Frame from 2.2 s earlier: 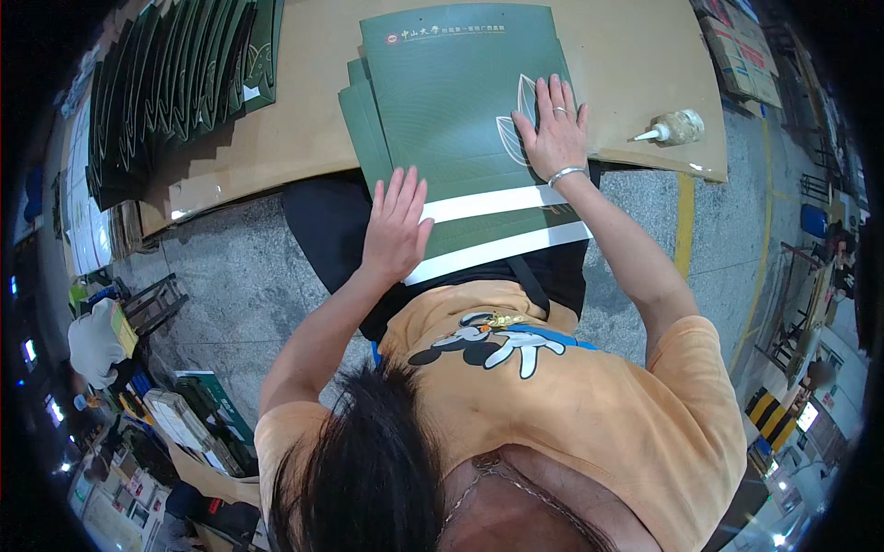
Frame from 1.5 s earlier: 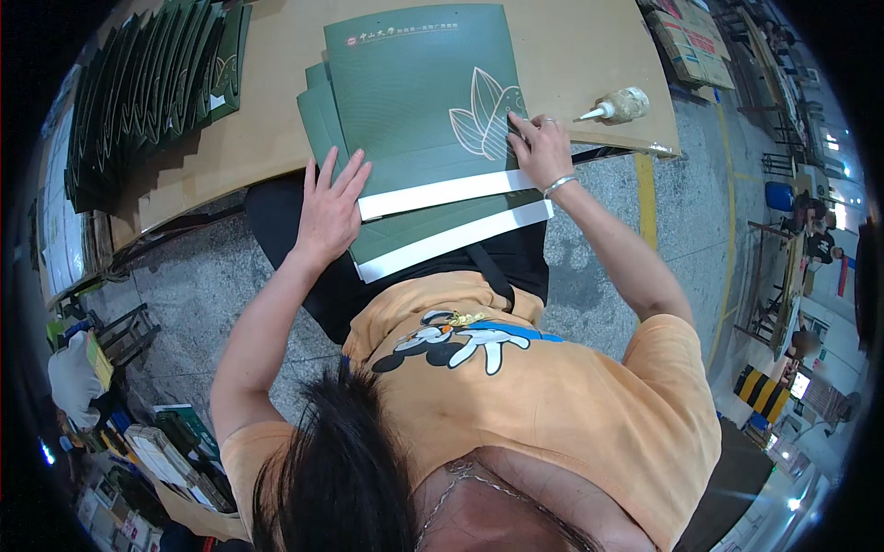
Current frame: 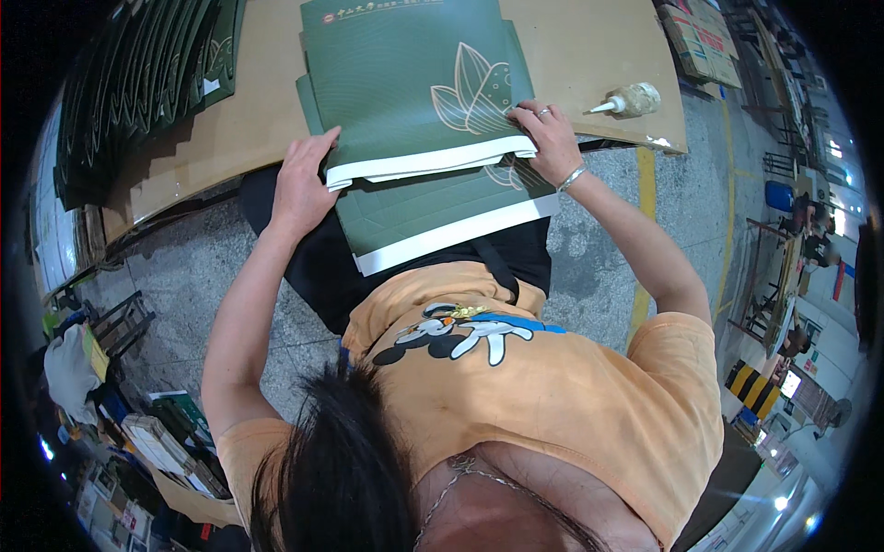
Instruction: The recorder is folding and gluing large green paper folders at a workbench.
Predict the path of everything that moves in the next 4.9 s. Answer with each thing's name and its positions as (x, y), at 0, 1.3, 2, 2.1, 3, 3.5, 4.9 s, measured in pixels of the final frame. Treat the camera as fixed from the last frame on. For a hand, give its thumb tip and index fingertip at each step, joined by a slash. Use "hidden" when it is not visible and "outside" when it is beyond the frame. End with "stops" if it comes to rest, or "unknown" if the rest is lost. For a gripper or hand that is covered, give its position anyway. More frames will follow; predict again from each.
green paper folder with leaf print: (417, 80) (428, 49) (404, 46) (404, 45) (415, 39) (413, 54) (424, 71)
left hand: (339, 173)/(338, 131) (436, 113)/(399, 78) (483, 103)/(454, 54) (439, 91)/(403, 45) (397, 104)/(360, 61) (340, 145)/(334, 146) (336, 134)/(331, 131)
right hand: (522, 136)/(513, 113) (496, 96)/(486, 58) (471, 89)/(476, 50) (471, 90)/(477, 51) (472, 90)/(475, 48) (539, 90)/(545, 95) (518, 106)/(530, 105)

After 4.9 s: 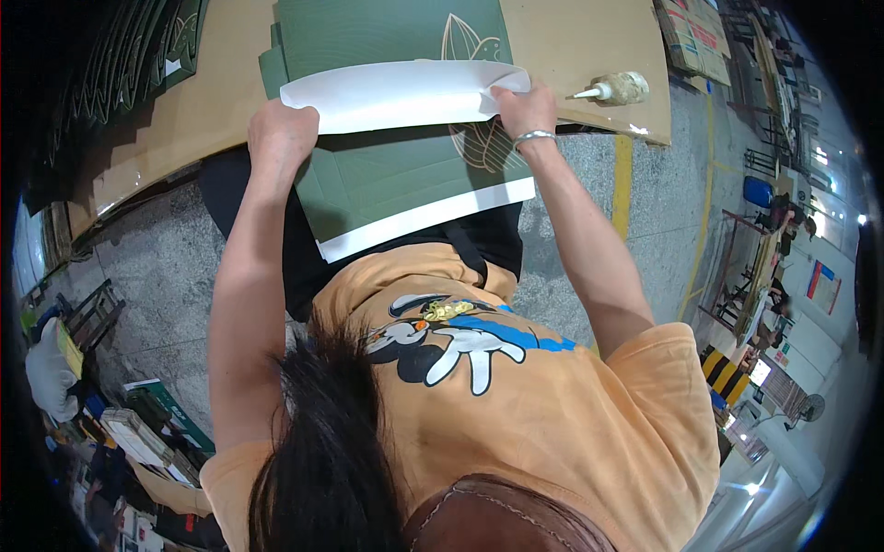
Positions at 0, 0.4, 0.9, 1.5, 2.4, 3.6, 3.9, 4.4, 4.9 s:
green paper folder with leaf print: (398, 48) (395, 42) (398, 62) (399, 66) (409, 52) (416, 36) (407, 32) (409, 44) (410, 69)
left hand: (299, 115)/(296, 111) (297, 113)/(299, 123) (296, 114)/(287, 113) (300, 119)/(290, 120) (386, 76)/(322, 39) (410, 106)/(374, 57) (406, 111)/(373, 65) (318, 79)/(328, 66) (320, 105)/(329, 99)
right hand: (496, 88)/(508, 87) (486, 77)/(500, 92) (496, 86)/(498, 94) (489, 98)/(501, 97) (440, 70)/(486, 30) (449, 100)/(466, 53) (452, 97)/(464, 57) (504, 73)/(493, 59) (494, 113)/(488, 100)

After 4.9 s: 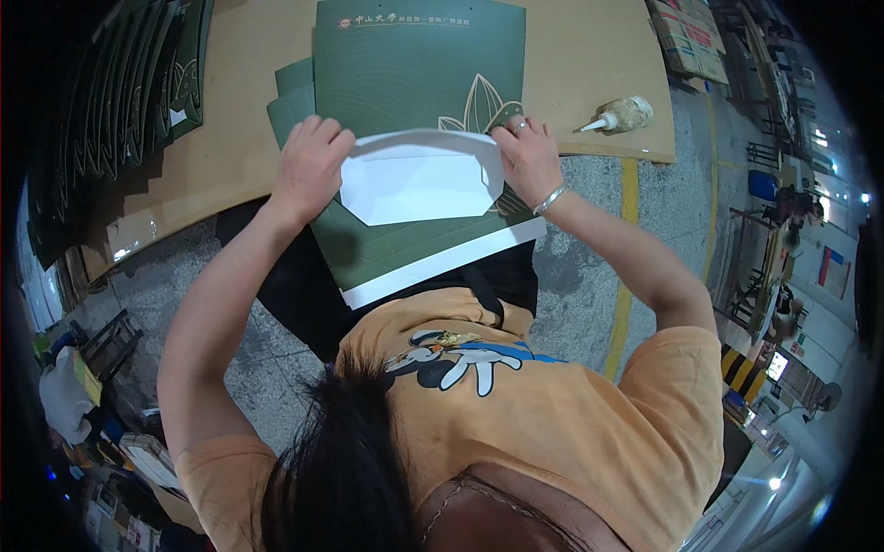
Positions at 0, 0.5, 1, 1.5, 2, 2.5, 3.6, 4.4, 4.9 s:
green paper folder with leaf print: (420, 108) (415, 107) (424, 105) (421, 99) (431, 65) (437, 57) (433, 68) (416, 102) (421, 103)
left hand: (333, 150)/(341, 144) (327, 174)/(349, 147) (362, 170)/(365, 140) (387, 169)/(393, 133) (379, 127)/(385, 93) (374, 153)/(369, 110) (359, 190)/(359, 143) (356, 201)/(366, 164) (357, 195)/(360, 166)
right hand: (505, 146)/(498, 133) (514, 131)/(512, 125) (524, 175)/(512, 137) (385, 180)/(401, 127) (411, 134)/(426, 85) (419, 124)/(430, 81) (506, 163)/(509, 130) (512, 171)/(496, 142) (517, 162)/(497, 132)

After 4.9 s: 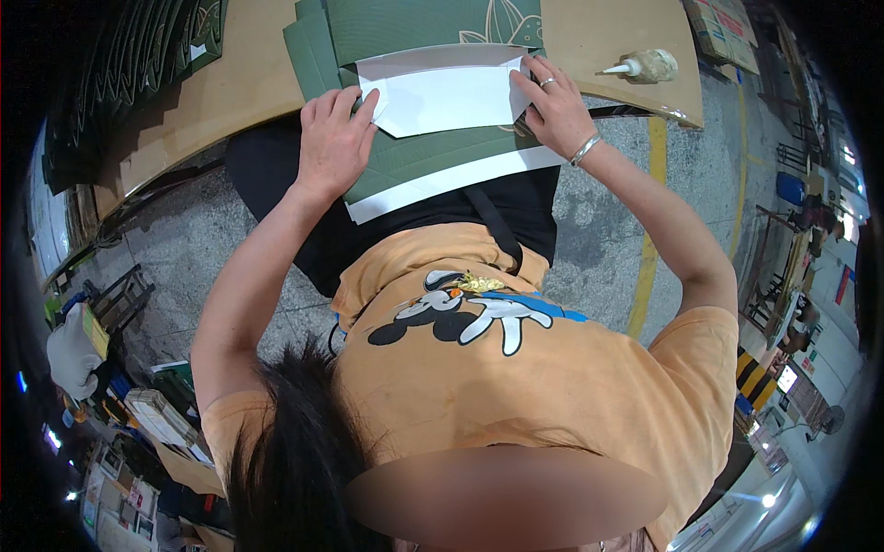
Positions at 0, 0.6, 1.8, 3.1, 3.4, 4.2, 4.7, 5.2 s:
green paper folder with leaf print: (437, 39) (440, 34) (443, 31) outside outside outside outside outside
plastic glue bottle with nozzle: (648, 66) (648, 66) (648, 66) (648, 66) (643, 70) outside outside outside
left hand: (368, 125)/(373, 95) (365, 100)/(367, 87) (360, 66)/(351, 55) (362, 62)/(365, 36) (372, 66)/(367, 26) (383, 64)/(371, 23) stops
right hand: (535, 106)/(515, 72) (536, 104)/(526, 79) (507, 61)/(540, 48) (587, 39)/(596, 60) (664, 58)/(648, 80) outside outside outside

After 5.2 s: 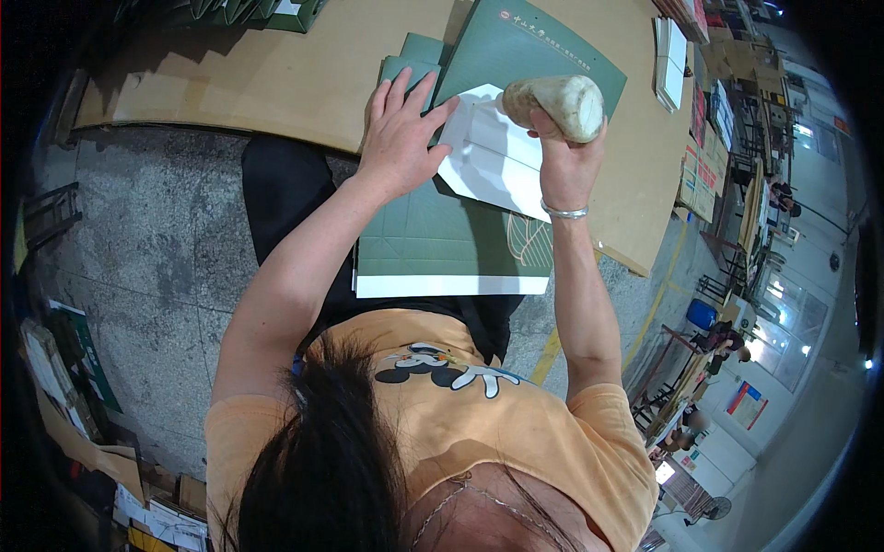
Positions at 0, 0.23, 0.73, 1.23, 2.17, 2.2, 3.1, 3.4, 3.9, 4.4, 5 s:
green paper folder with leaf print: (517, 77) (515, 75) hidden hidden (527, 105) (527, 105) (521, 113) (520, 117) stops
plastic glue bottle with nozzle: (551, 106) (550, 104) (540, 138) (513, 138) (523, 155) (523, 155) (530, 166) (543, 174) (564, 188) (584, 202) (603, 219)
right hand: (532, 108)/(566, 95) (533, 109)/(568, 96) (531, 140)/(547, 128) (495, 145)/(525, 125) (508, 163)/(533, 142) (507, 163)/(533, 143) (514, 175)/(539, 154) (525, 180)/(549, 160) (548, 192)/(572, 177) (570, 203)/(591, 193) (594, 215)/(611, 210)

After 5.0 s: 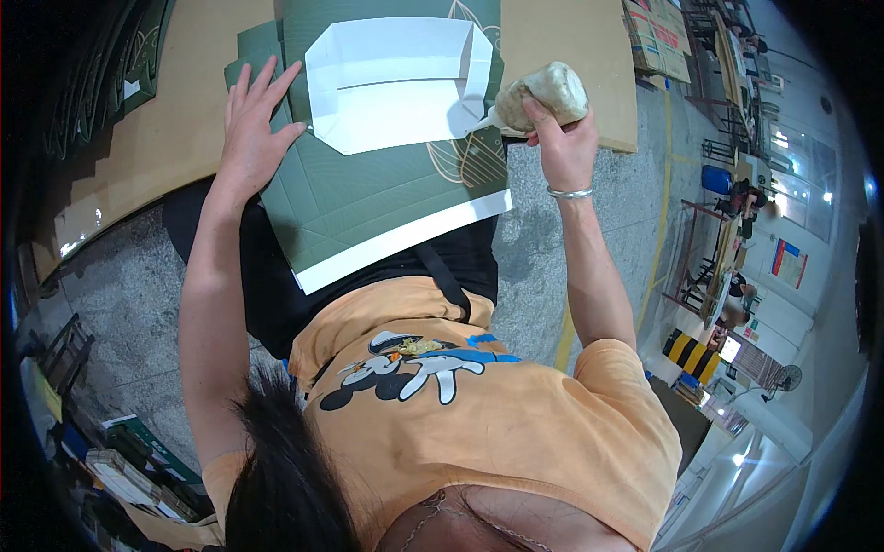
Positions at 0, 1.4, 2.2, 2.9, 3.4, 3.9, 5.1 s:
plastic glue bottle with nozzle: (539, 101) (558, 90) (585, 84) (562, 21) (554, 10) (592, 68) (586, 110)
right hand: (526, 101)/(550, 90) (551, 87)/(569, 83) (588, 77)/(582, 77) (553, 16)/(576, 21) (541, 8)/(568, 13) (597, 54)/(592, 66) (471, 111)/(462, 89)

